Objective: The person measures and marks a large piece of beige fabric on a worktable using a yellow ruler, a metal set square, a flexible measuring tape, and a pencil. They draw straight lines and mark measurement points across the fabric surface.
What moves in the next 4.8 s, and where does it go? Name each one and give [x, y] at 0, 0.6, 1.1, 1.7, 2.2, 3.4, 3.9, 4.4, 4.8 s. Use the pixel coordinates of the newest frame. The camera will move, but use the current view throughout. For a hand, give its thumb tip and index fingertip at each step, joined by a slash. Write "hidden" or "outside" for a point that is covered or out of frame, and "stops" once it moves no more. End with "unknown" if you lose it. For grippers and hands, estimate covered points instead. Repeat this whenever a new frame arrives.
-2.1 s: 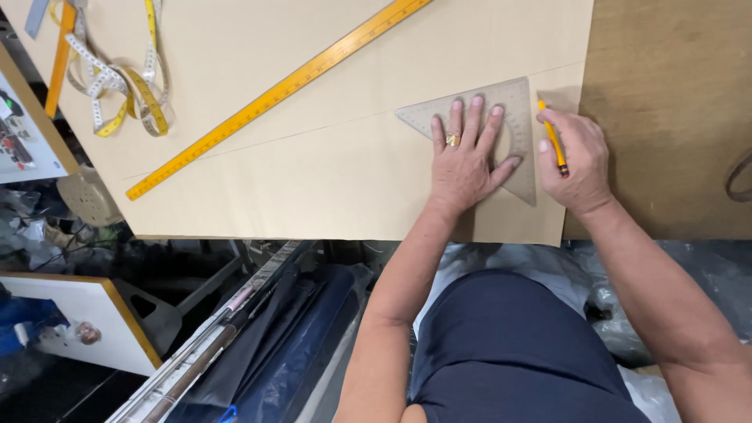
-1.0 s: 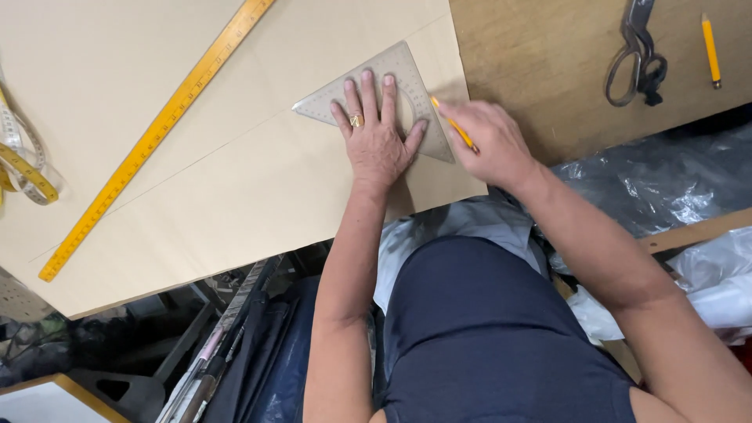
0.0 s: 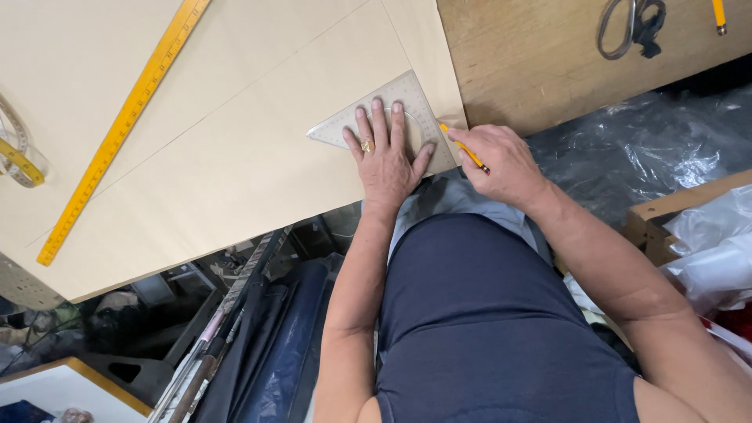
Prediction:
transparent triangular set square: [392, 123] [392, 125] [391, 124] [390, 125] [392, 125] [352, 83] [327, 6] [338, 5] [340, 6]
yellow pencil: [464, 148] [463, 149] [468, 160] [497, 139] [475, 163] [439, 127] [384, 56] [437, 17] [437, 26]
left hand: [435, 143]/[397, 103] [435, 143]/[398, 104] [435, 143]/[398, 104] [434, 145]/[398, 105] [434, 143]/[399, 104] [266, 74]/[233, 50] [328, 52]/outside [384, 35]/outside [384, 34]/outside
right hand: [460, 155]/[449, 136] [459, 155]/[449, 136] [467, 170]/[458, 158] [491, 145]/[479, 123] [468, 168]/[457, 149] [431, 138]/[419, 114] [380, 79]/[371, 57] [436, 27]/outside [434, 31]/[418, 3]

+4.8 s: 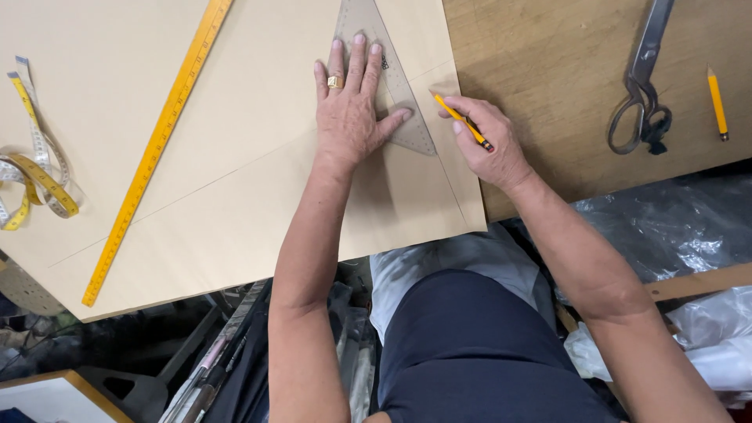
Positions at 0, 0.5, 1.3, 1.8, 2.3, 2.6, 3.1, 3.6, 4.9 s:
yellow pencil: [462, 121] [461, 120] [426, 56] [425, 47] [423, 42] [424, 45] [404, 22] outside [430, 127]
left hand: [410, 112]/[376, 46] [411, 111]/[376, 45] [411, 113]/[375, 45] [411, 114]/[374, 47] [411, 113]/[373, 46] [410, 114]/[373, 48] [409, 115]/[372, 47] [409, 116]/[373, 48] [406, 127]/[372, 63]
right hand: [458, 125]/[446, 101] [457, 124]/[445, 101] [424, 67]/[411, 35] [424, 53]/[404, 22] [421, 52]/[405, 21] [422, 54]/[405, 23] [400, 29]/outside [378, 8]/outside [424, 129]/[411, 106]

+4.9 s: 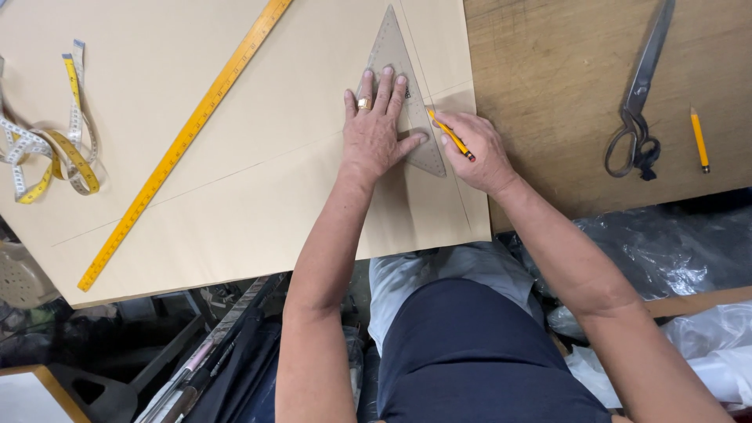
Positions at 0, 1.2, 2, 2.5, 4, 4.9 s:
transparent triangular set square: [395, 108] [521, 87] [536, 20] stops
yellow pencil: [451, 135] [518, 147] [399, 159] [250, 222] [180, 196] [385, 143]
yellow and white measuring tape: [54, 148] [54, 148] [54, 148] [46, 136] [12, 187] [126, 194]
left hand: [426, 137]/[402, 77] [494, 162]/[496, 122] [181, 312]/[186, 282] [104, 193]/[93, 180] [131, 221]/[144, 205] [253, 177]/[258, 177]
right hand: [446, 137]/[436, 115] [518, 153]/[534, 117] [391, 164]/[399, 147] [242, 225]/[246, 208] [163, 196]/[167, 201] [367, 138]/[363, 149]

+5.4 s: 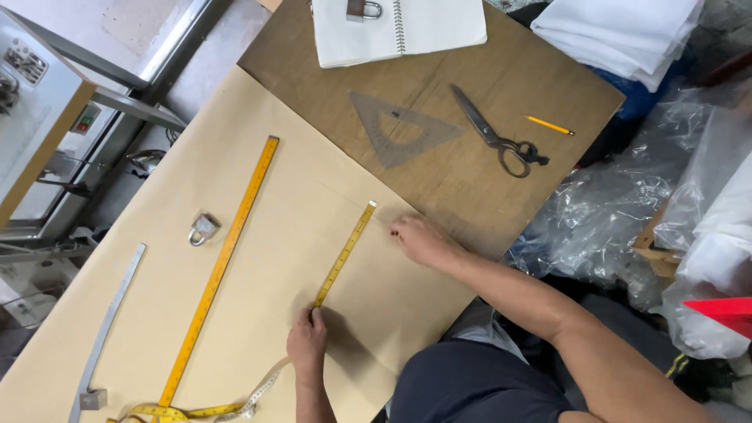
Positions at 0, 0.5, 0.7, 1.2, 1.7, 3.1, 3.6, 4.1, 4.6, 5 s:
yellow pencil: [396, 233] [372, 251] [370, 254] [374, 257] [377, 258] [381, 254] [350, 287] [351, 300] [350, 298] [354, 295]
yellow and white measuring tape: [276, 370] [263, 375] [257, 377] [256, 379] [255, 378] [244, 400] stops
left hand: [316, 312]/[316, 309] [314, 308]/[314, 307] [312, 310]/[312, 310] [315, 312]/[316, 312] [316, 313]/[317, 316] [307, 324]/[313, 327] stops
right hand: [393, 233]/[391, 230] [387, 251]/[372, 234] [387, 255]/[370, 233] [380, 259]/[369, 235] [379, 259]/[368, 236] [387, 254]/[371, 233] [352, 280]/[341, 284] [343, 302]/[332, 300] [342, 301]/[331, 299] [344, 296]/[338, 301]

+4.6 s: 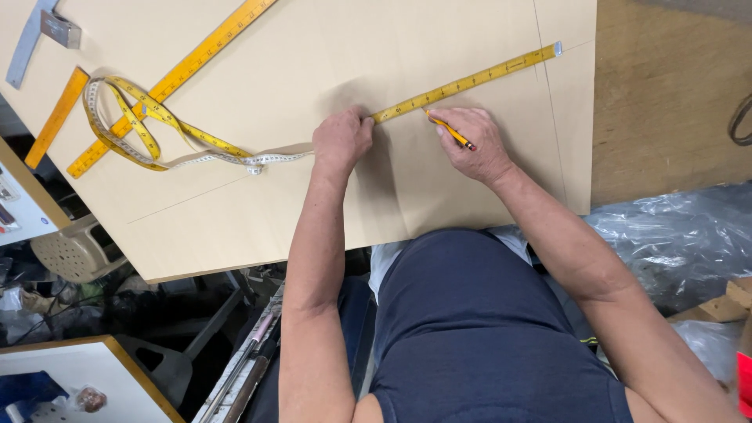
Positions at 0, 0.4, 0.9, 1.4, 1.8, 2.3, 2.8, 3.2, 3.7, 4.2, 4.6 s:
yellow pencil: [451, 132] [461, 131] [418, 134] [423, 114] [405, 110] [397, 110] [417, 113] [392, 122] [378, 127] [313, 158] [188, 204]
yellow and white measuring tape: [276, 157] [276, 158] [304, 153] [455, 85] [440, 84] [310, 142] [262, 161] [225, 176] [220, 179] [216, 180] [198, 186]
large beige sheet: [305, 94] [305, 94] [305, 94] [305, 94] [305, 94] [305, 94] [305, 94] [305, 94] [305, 94] [239, 165] [229, 170]
left hand: [371, 122]/[365, 123] [372, 122]/[367, 123] [380, 117]/[374, 122] [382, 114]/[376, 119] [360, 125]/[355, 118] [286, 153]/[285, 155] [199, 188]/[197, 190] [164, 198]/[168, 203] stops
right hand: [439, 127]/[429, 116] [448, 124]/[437, 125] [412, 135]/[406, 122] [422, 126]/[418, 109] [405, 139]/[399, 107] [403, 122]/[399, 113] [416, 140]/[407, 103] [382, 122]/[394, 128] [371, 120]/[381, 145] [316, 162]/[305, 150] [188, 213]/[176, 199]

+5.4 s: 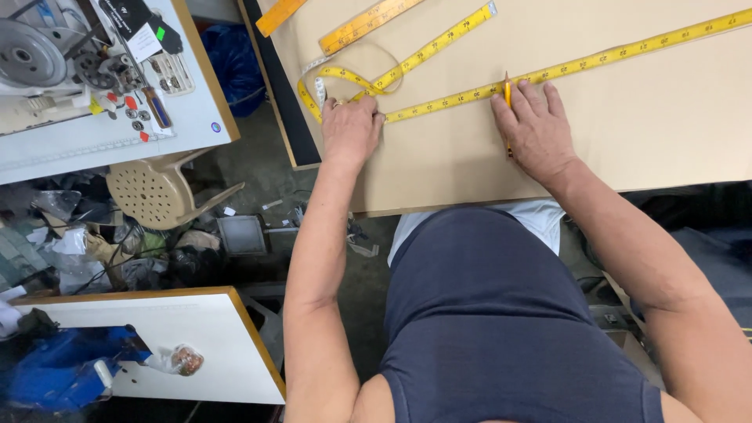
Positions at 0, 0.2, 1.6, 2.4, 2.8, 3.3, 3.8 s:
yellow pencil: [508, 108] [508, 109] [426, 144] [421, 135] [422, 134] [398, 150] [396, 149]
yellow and white measuring tape: [458, 100] [455, 101] [449, 101] [433, 103] stops
large beige sheet: [529, 76] [525, 78] [477, 89] stops
left hand: [380, 116]/[373, 115] [380, 116]/[371, 114] [378, 116]/[368, 111] [356, 125]/[342, 119] stops
right hand: [500, 120]/[495, 97] [503, 119]/[495, 97] [415, 141]/[407, 129] [411, 142]/[407, 123] [408, 142]/[402, 117] [386, 150]/[373, 136] [384, 148]/[372, 136]

